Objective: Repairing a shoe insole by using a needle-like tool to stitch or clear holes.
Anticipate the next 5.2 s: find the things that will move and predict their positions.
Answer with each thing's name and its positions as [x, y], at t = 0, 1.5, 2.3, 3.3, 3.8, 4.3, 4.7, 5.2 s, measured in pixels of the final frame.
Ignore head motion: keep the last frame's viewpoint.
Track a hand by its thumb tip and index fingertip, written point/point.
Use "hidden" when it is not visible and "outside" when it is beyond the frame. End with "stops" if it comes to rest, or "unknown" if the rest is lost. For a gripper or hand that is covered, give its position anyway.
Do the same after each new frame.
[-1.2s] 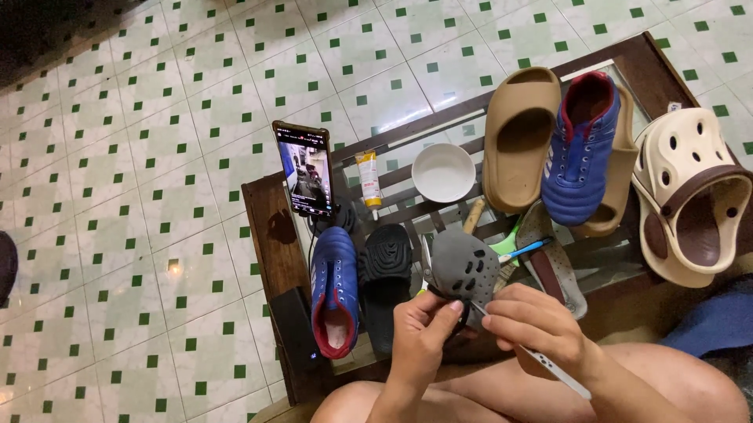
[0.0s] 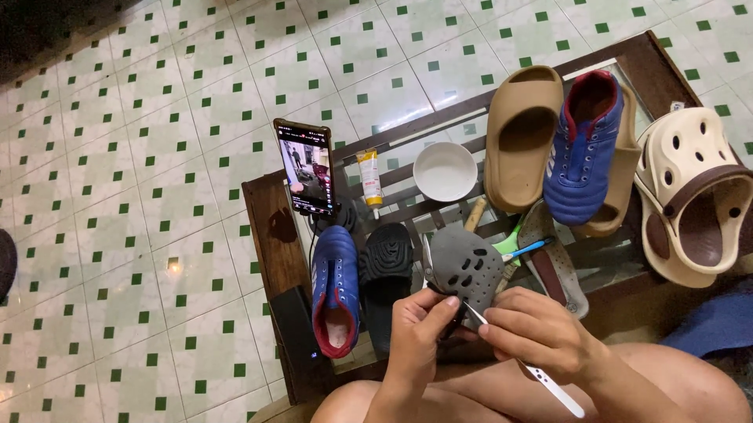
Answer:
long thin metal tool: [527, 365] [527, 366] [536, 350] [532, 362] [532, 349] [541, 357] [527, 364] [531, 356]
right hand: [487, 349]/[485, 331] [488, 350]/[485, 331] [496, 333]/[489, 319] [493, 348]/[487, 329] [490, 333]/[487, 319] [499, 350]/[494, 326] [489, 349]/[487, 329] [490, 339]/[488, 321]

